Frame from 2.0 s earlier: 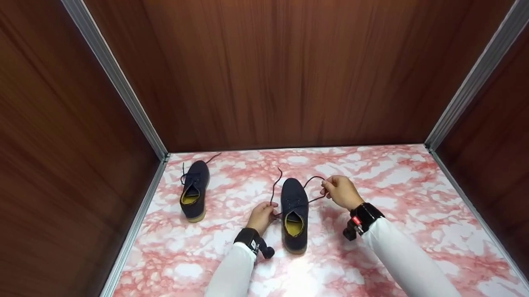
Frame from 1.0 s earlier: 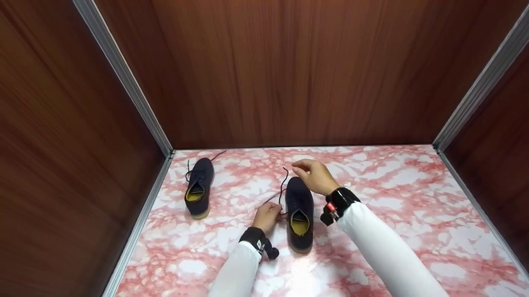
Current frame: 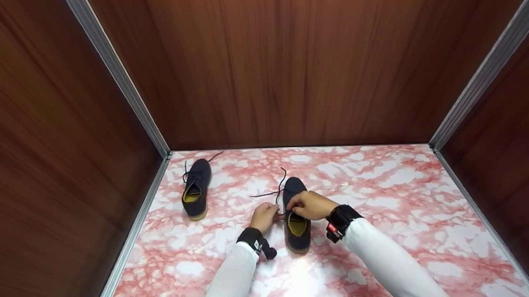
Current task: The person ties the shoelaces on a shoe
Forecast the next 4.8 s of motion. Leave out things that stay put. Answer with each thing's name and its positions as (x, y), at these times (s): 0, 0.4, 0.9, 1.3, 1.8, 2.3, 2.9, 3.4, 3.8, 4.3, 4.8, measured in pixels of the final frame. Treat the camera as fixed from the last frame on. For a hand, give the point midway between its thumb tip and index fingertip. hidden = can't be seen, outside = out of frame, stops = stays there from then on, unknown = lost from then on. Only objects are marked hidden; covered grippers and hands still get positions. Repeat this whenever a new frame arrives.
left hand: (283, 206) (283, 205) (284, 207) (284, 207) (284, 207) (276, 199) (284, 186) (285, 190) (278, 193) (276, 201) (281, 206)
right hand: (295, 208) (293, 212) (292, 213) (294, 210) (296, 212) (297, 208) (298, 205) (299, 206) (300, 201) (305, 196) (307, 196)

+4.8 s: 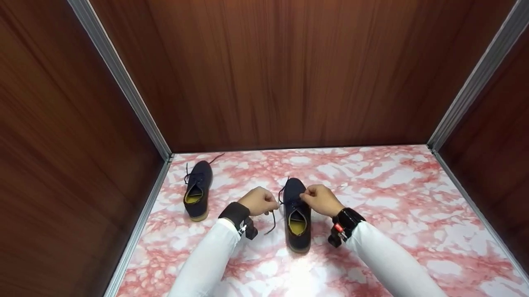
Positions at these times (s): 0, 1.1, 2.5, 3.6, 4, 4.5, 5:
left hand: (281, 206) (293, 203) (288, 199) (297, 202) (300, 202) (295, 200) (293, 198)
right hand: (307, 196) (307, 196) (307, 196) (304, 193) (301, 192) (315, 184) (315, 201)

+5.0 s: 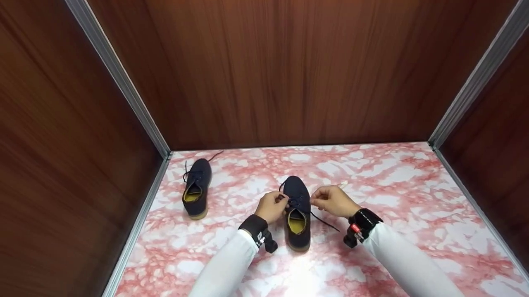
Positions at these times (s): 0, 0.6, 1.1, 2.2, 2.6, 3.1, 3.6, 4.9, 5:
right hand: (315, 199) (308, 209) (309, 203) (304, 200) (303, 198) (305, 200) (307, 198) (301, 197) (301, 198)

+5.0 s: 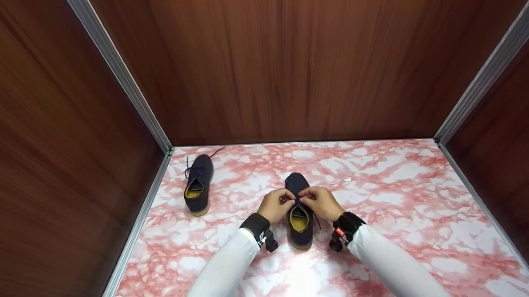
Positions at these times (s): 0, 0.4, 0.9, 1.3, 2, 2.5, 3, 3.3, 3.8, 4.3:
left hand: (298, 198) (295, 199) (298, 205) (291, 195) (297, 197) (297, 195) (296, 195) (297, 195) (292, 193) (284, 192)
right hand: (303, 195) (304, 197) (304, 197) (304, 197) (306, 196) (307, 207) (302, 210) (308, 203) (316, 194) (325, 192)

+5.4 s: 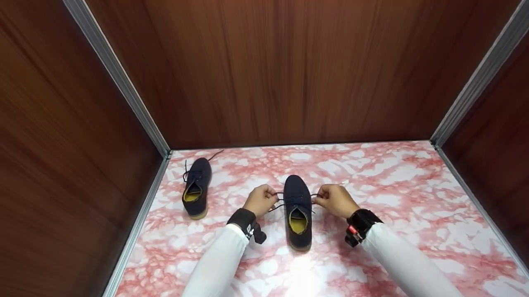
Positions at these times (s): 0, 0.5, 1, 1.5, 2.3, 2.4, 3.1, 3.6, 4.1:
right hand: (320, 198) (321, 195) (330, 191) (323, 208) (320, 211) (322, 212) (316, 202) (319, 193) (327, 190)

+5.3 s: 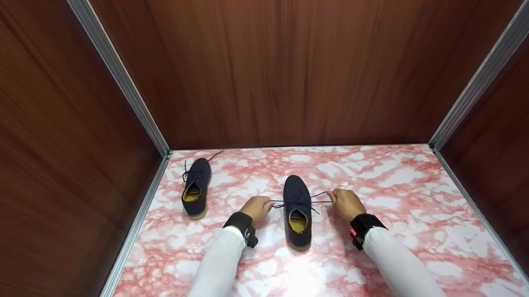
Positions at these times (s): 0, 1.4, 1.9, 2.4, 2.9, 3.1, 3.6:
navy shoe with yellow lining: (298, 212) (298, 212) (298, 211) (303, 202) (323, 180) (327, 174) (326, 175)
dark shoelace: (298, 202) (297, 202) (297, 202) (301, 196) (321, 175) (325, 169) (325, 165)
left hand: (274, 203) (282, 207) (295, 211) (303, 208) (321, 184) stops
right hand: (335, 195) (318, 213) (310, 222) (314, 214) (335, 191) (338, 185) (338, 178)

